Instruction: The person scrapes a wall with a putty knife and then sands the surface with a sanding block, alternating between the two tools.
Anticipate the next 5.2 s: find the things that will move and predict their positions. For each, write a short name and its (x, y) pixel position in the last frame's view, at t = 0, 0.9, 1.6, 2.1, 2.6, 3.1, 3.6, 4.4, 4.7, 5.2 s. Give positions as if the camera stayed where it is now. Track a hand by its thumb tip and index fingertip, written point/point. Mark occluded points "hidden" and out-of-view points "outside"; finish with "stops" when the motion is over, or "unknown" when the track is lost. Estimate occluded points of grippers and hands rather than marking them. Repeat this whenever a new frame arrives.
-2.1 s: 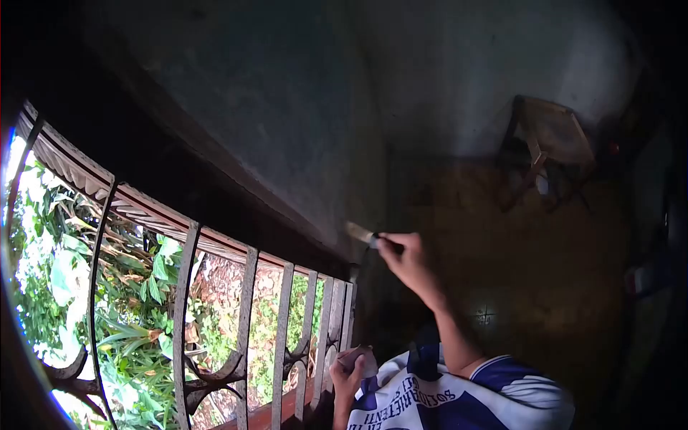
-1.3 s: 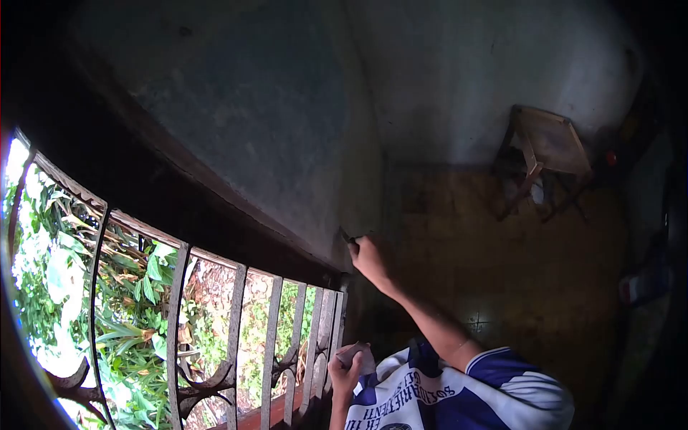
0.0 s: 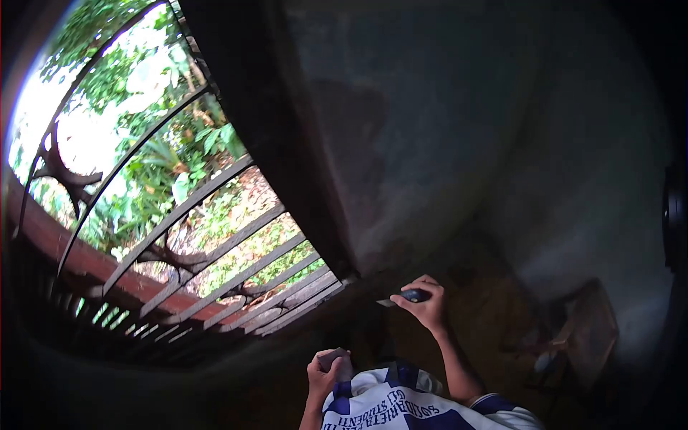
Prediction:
putty knife with black and yellow handle: (401, 299) (429, 342) (390, 256) (386, 256) (387, 287) (374, 290) (373, 269) (390, 289) (414, 323) (452, 315)
gray-purple sanding block: (337, 362) (354, 405) (395, 373) (397, 371) (377, 385) (370, 396) (393, 388) (415, 376) (398, 377) (374, 343)
left hand: (341, 358)/(338, 354) (357, 399)/(352, 396) (388, 370)/(381, 372) (390, 367)/(384, 369) (372, 380)/(366, 382) (365, 392)/(358, 392) (388, 385)/(380, 386) (409, 373)/(403, 374) (386, 377)/(387, 376) (380, 344)/(375, 339)
right hand: (398, 294)/(407, 290) (410, 349)/(426, 348) (385, 294)/(398, 287) (377, 292)/(383, 289) (383, 324)/(390, 322) (377, 328)/(377, 327) (365, 306)/(372, 301) (387, 315)/(388, 307) (415, 332)/(410, 323) (443, 325)/(447, 312)

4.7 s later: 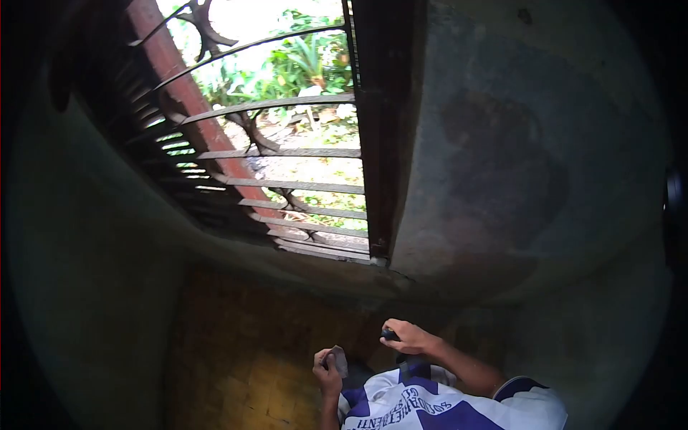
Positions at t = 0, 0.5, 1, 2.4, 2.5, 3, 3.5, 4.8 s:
putty knife with black and yellow handle: (389, 334) (420, 357) (445, 396) (582, 275) (561, 267) (602, 271) (624, 276) (597, 271)
gray-purple sanding block: (337, 361) (348, 321) (413, 330) (457, 259) (456, 261) (438, 254) (471, 264) (502, 311)
left hand: (329, 352)/(330, 352) (351, 326)/(351, 319) (407, 333)/(420, 332) (457, 259)/(458, 249) (453, 264)/(455, 254) (442, 255)/(438, 249) (476, 267)/(471, 259) (506, 306)/(498, 314)
right hand: (383, 341)/(387, 332) (406, 357)/(419, 351) (446, 406)/(437, 408) (580, 276)/(581, 276) (558, 274)/(561, 275) (594, 286)/(603, 282) (623, 259)/(620, 266) (590, 282)/(593, 269)

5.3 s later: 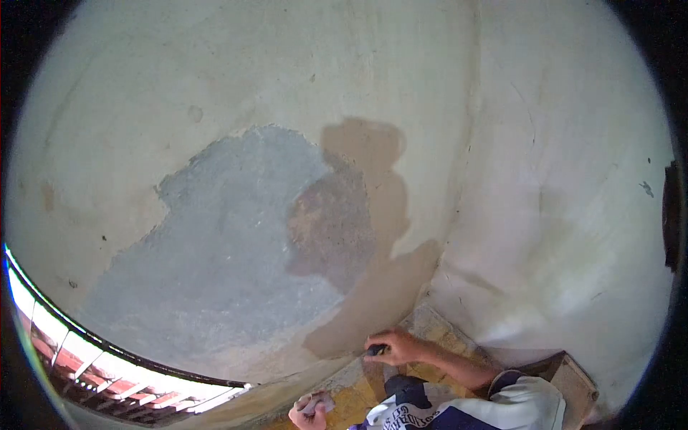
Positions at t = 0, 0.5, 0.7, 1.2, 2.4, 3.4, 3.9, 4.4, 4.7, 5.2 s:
putty knife with black and yellow handle: (376, 349) (376, 344) (378, 267) (378, 278) (379, 297) (372, 259) (381, 249) (375, 241) (372, 247) (378, 217)
gray-purple sanding block: (317, 403) (331, 416) (333, 413) (345, 401) (353, 404) (346, 398) (345, 398) (343, 397) (345, 396) (349, 392)
left hand: (319, 401)/(318, 397) (334, 410)/(334, 420) (333, 411)/(333, 421) (346, 397)/(341, 401) (354, 399)/(353, 400) (346, 393)/(342, 399) (343, 393)/(340, 395) (341, 393)/(337, 393) (343, 390)/(339, 394) (349, 388)/(345, 390)
right hand: (367, 363)/(372, 350) (371, 393)/(382, 383) (371, 353)/(374, 346) (378, 332)/(380, 327) (381, 343)/(386, 330) (352, 301)/(372, 292) (359, 282)/(386, 277) (349, 282)/(377, 275) (350, 295)/(372, 284) (362, 287)/(369, 275)

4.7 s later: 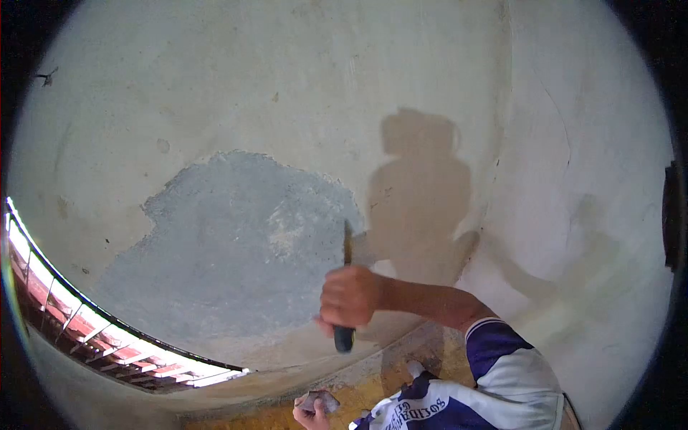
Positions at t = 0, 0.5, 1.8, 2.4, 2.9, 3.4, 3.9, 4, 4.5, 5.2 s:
putty knife with black and yellow handle: (347, 275) (361, 242) (358, 278) (367, 288) (371, 288) (360, 282) (354, 279) (349, 250) (343, 247) (338, 275)
right hand: (315, 319)/(339, 313) (331, 312)/(341, 302) (329, 311)/(348, 308) (343, 334)/(357, 328) (346, 323)/(359, 315) (326, 313)/(353, 305) (317, 310)/(338, 302) (308, 305)/(331, 297) (299, 290)/(316, 280) (308, 325)/(324, 318)

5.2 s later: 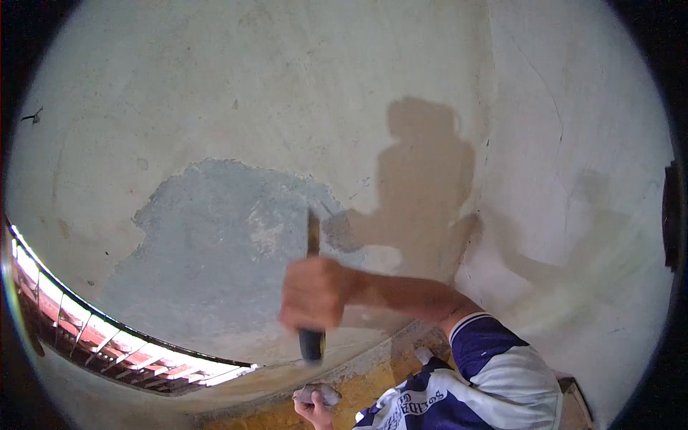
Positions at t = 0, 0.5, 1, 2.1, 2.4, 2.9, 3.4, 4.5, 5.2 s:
putty knife with black and yellow handle: (313, 269) (329, 286) (329, 288) (334, 248) (332, 251) (329, 248) (335, 314) (335, 375) (166, 258)
gray-purple sanding block: (318, 395) (318, 390) (318, 391) (325, 388) (327, 388) (327, 388) (324, 390) (270, 414) (245, 392)
left hand: (313, 389)/(312, 391) (313, 384)/(313, 390) (313, 384)/(313, 389) (321, 386)/(316, 385) (324, 385)/(317, 384) (322, 384)/(314, 382) (325, 390)/(311, 389) (277, 409)/(265, 403) (257, 386)/(249, 384)
right hand: (288, 318)/(301, 312) (309, 333)/(321, 323) (313, 333)/(328, 326) (305, 279)/(330, 276) (301, 286)/(333, 281) (300, 283)/(323, 279) (317, 334)/(332, 319) (356, 379)/(350, 374) (175, 279)/(182, 261)

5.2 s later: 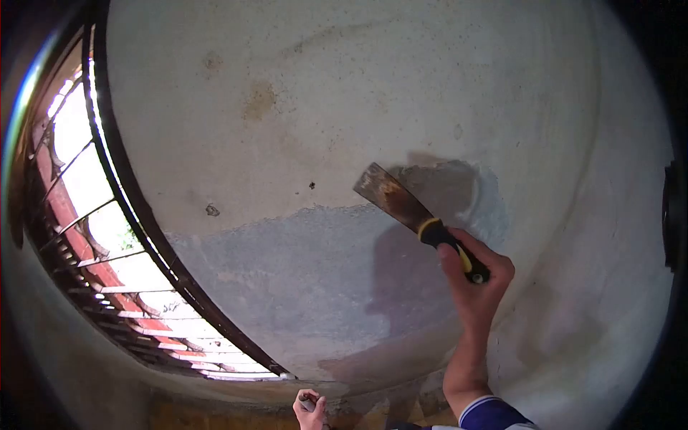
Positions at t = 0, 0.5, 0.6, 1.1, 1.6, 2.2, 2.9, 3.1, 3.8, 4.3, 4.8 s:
putty knife with black and yellow handle: (430, 229) (446, 262) (464, 280) (398, 358) (327, 290) (342, 280) (435, 264) (433, 319) (502, 313) (516, 260) (520, 280)
gray-purple sanding block: (308, 404) (280, 379) (283, 378) (275, 380) (264, 382) (257, 382) (262, 378) (270, 379) (315, 370) (354, 361) (351, 363)
left hand: (327, 399)/(317, 395) (294, 379)/(290, 375) (295, 381)/(293, 376) (287, 385)/(286, 379) (276, 387)/(275, 383) (271, 385)/(268, 381) (275, 381)/(271, 376) (283, 384)/(280, 377) (326, 372)/(325, 366) (360, 355)/(360, 353) (360, 361)/(361, 354)
right hand: (451, 254)/(461, 238) (465, 281)/(475, 272) (471, 310)/(485, 299) (378, 376)/(413, 366) (330, 315)/(331, 290) (342, 302)/(350, 278) (431, 284)/(448, 260) (429, 334)/(446, 320) (493, 333)/(508, 320) (506, 278)/(516, 272) (511, 294)/(523, 286)

